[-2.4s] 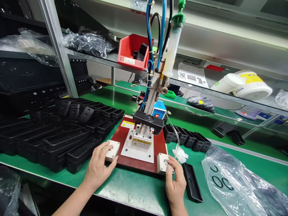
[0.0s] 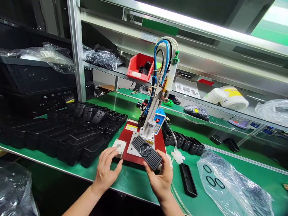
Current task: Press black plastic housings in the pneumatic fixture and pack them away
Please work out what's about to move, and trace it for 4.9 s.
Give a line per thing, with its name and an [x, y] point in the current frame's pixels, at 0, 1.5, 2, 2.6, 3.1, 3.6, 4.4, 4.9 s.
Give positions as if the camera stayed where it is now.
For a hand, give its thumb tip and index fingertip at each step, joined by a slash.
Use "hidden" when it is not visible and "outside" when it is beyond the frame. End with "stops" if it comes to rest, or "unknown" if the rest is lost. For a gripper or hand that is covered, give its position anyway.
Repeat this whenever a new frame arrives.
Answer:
black ribbed plastic housing: [147, 152] [68, 117] [77, 124] [78, 125] [76, 126] [74, 128] stops
left hand: [119, 160]/[119, 153] [68, 124]/[62, 119] [79, 125]/[75, 124] [82, 127]/[78, 125] [80, 125]/[76, 124] [77, 126]/[72, 124] [78, 127]/[72, 124] [72, 127]/[68, 121]
right hand: [146, 162]/[157, 152] [142, 176]/[141, 173] [142, 175]/[141, 172] [142, 174]/[141, 172] stops

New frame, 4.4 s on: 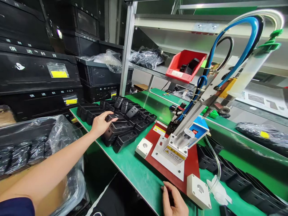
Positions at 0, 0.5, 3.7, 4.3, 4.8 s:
left hand: [117, 118]/[113, 114] [113, 116]/[111, 111] [96, 135]/[88, 143] stops

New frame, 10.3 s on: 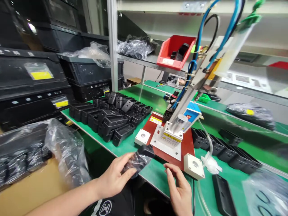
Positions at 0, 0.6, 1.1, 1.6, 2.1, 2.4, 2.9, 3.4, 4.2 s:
black ribbed plastic housing: [140, 159] [163, 170] [173, 171] [164, 179] [165, 204] [182, 171] [175, 170] [170, 157] [186, 115]
small clear plastic wrapper: [136, 163] [159, 169] [168, 167] [156, 169] [153, 176] [142, 177] [150, 160] [152, 166] [163, 131]
left hand: [133, 169]/[138, 156] [151, 162]/[156, 154] [147, 147]/[151, 147] [147, 140]/[147, 148] [154, 139]/[145, 150] [156, 155]/[157, 141] [157, 162]/[168, 146] [161, 156]/[164, 134] [179, 111]/[177, 105]
right hand: [168, 172]/[165, 167] [180, 174]/[178, 168] [193, 174]/[187, 169] [181, 184]/[173, 181] [193, 191]/[182, 183] [208, 180]/[200, 170] [199, 172]/[189, 167] [190, 167]/[188, 154] [193, 122]/[193, 112]

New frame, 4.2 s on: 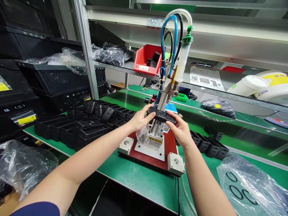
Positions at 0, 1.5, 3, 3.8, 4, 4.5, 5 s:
small clear plastic wrapper: [142, 134] [137, 151] [127, 167] [129, 164] stops
black rubber ring: [249, 197] [249, 197] hidden hidden hidden [153, 118] hidden
left hand: [155, 114]/[154, 108] [138, 135]/[140, 130] [132, 164]/[127, 170] stops
right hand: [167, 122]/[167, 113] [176, 135]/[178, 125] [227, 184]/[235, 190] [232, 174]/[227, 169] [215, 158]/[213, 154] [162, 127]/[156, 127] [164, 120]/[160, 120]

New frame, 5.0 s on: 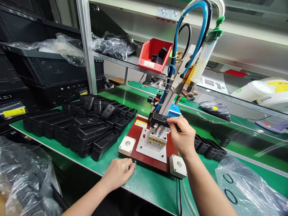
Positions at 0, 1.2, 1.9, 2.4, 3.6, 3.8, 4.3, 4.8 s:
small clear plastic wrapper: [131, 166] [131, 165] [132, 165] [130, 165] [123, 157] [123, 165] [128, 164] [128, 164]
left hand: [132, 164]/[128, 171] [133, 164]/[128, 170] [133, 164]/[128, 170] [130, 162]/[128, 166] [129, 153]/[127, 143] [126, 161]/[126, 148] [127, 164]/[127, 165] [127, 163]/[127, 165]
right hand: [172, 122]/[167, 122] [158, 125]/[161, 117] [160, 125]/[162, 117] [165, 134]/[170, 121] [173, 169]/[176, 164] stops

